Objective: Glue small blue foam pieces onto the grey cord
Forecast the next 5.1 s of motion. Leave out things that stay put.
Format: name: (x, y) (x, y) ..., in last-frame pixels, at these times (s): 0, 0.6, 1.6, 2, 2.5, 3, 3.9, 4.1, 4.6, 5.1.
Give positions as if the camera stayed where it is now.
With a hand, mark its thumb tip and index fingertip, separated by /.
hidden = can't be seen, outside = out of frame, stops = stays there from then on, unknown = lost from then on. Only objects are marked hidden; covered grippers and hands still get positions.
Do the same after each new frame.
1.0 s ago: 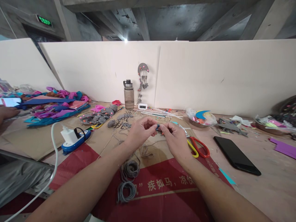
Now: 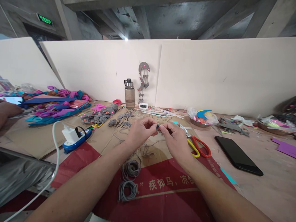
small blue foam piece: (158, 127) (158, 127) (157, 129) (159, 132) (161, 132) (159, 135) (159, 135) (158, 134) (150, 122) (126, 103)
grey cord: (143, 150) (144, 150) (144, 149) (143, 149) (145, 147) (145, 148) (145, 147) (145, 147) (142, 143) (130, 137)
left hand: (158, 126)/(157, 127) (158, 126)/(156, 126) (159, 126)/(157, 127) (155, 120)/(159, 130) (160, 126)/(161, 133) (159, 133)/(159, 135) (160, 132)/(160, 135) (159, 132)/(159, 135) (149, 120)/(149, 123) (124, 102)/(125, 104)
right hand: (161, 126)/(159, 133) (161, 126)/(161, 133) (161, 127)/(160, 129) (163, 128)/(163, 133) (164, 129)/(164, 134) (162, 132)/(162, 136) (162, 133)/(161, 137) (161, 132)/(160, 137) (161, 131)/(158, 132) (162, 138)/(157, 144)

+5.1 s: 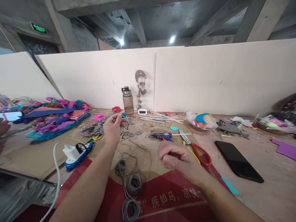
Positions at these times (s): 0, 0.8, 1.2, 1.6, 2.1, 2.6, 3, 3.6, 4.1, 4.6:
small blue foam piece: (124, 115) (139, 121) (135, 120) (126, 116) (137, 120) (141, 122) stops
grey cord: (130, 150) (137, 150) (133, 151) (127, 151) (128, 156) stops
blue hot glue gun: (163, 136) (163, 137) (159, 141) (159, 141) (164, 138) (170, 123) (164, 126) (160, 129) stops
left hand: (123, 115)/(123, 116) (137, 120)/(138, 122) (133, 118)/(134, 120) (123, 114)/(125, 116) (135, 119)/(136, 120) (140, 122)/(141, 122) stops
right hand: (160, 158)/(156, 163) (163, 139)/(164, 131) (142, 164)/(139, 156) (137, 220)/(131, 221) (168, 143)/(171, 142) (166, 134)/(169, 129) (162, 138)/(162, 133) (159, 140)/(159, 132) stops

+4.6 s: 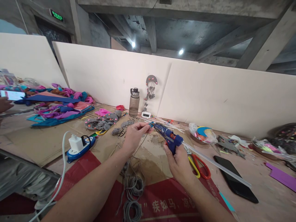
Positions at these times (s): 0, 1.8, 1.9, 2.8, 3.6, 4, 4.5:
small blue foam piece: (151, 125) (151, 125) (152, 125) (157, 135) (160, 137) (159, 138) (159, 140)
grey cord: (133, 156) (133, 156) (134, 157) (134, 169) (140, 165) stops
blue hot glue gun: (170, 136) (173, 132) hidden hidden (163, 143) stops
left hand: (151, 126)/(150, 126) (150, 125)/(150, 126) (151, 125)/(150, 126) (155, 133)/(157, 133) (159, 135)/(158, 137) stops

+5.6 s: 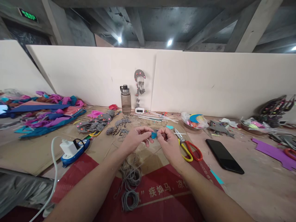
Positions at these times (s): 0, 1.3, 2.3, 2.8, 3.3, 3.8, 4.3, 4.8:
left hand: (153, 133)/(154, 133) (146, 131)/(142, 132) (147, 129)/(142, 131) (144, 126)/(140, 133) (147, 130)/(147, 132) (151, 138)/(152, 137) (150, 140)/(152, 140) (149, 140)/(151, 140)

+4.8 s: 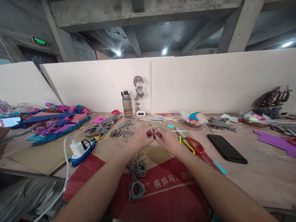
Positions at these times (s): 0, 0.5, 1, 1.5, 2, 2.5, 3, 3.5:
small blue foam piece: (154, 137) (153, 135) (152, 131) (151, 129) (151, 128) (152, 129) (154, 130) (154, 129)
left hand: (151, 137)/(153, 137) (150, 136)/(151, 137) (149, 130)/(149, 132) (147, 129)/(148, 130) (149, 127)/(148, 128) (150, 128)/(149, 129) (153, 128)/(152, 129) (151, 129)/(154, 128)
right hand: (156, 136)/(155, 137) (155, 135)/(154, 136) (156, 130)/(157, 134) (153, 132)/(152, 134) (154, 129)/(156, 132) (155, 129)/(153, 130) (157, 128)/(156, 131) (158, 128)/(156, 131)

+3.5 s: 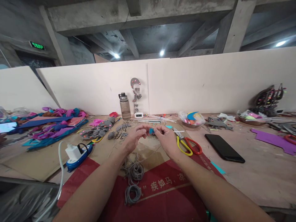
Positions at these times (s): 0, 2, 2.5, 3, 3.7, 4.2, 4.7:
small blue foam piece: (151, 131) (140, 121) (139, 123) stops
grey cord: (136, 157) (135, 147) stops
blue hot glue gun: hidden (158, 127) (156, 122) (148, 124) stops
left hand: (148, 131)/(151, 130) (138, 120)/(139, 122) (137, 122)/(138, 125) (136, 121)/(137, 124) stops
right hand: (154, 129)/(153, 133) (163, 132)/(164, 129) (158, 129)/(159, 125) (153, 132)/(152, 129) stops

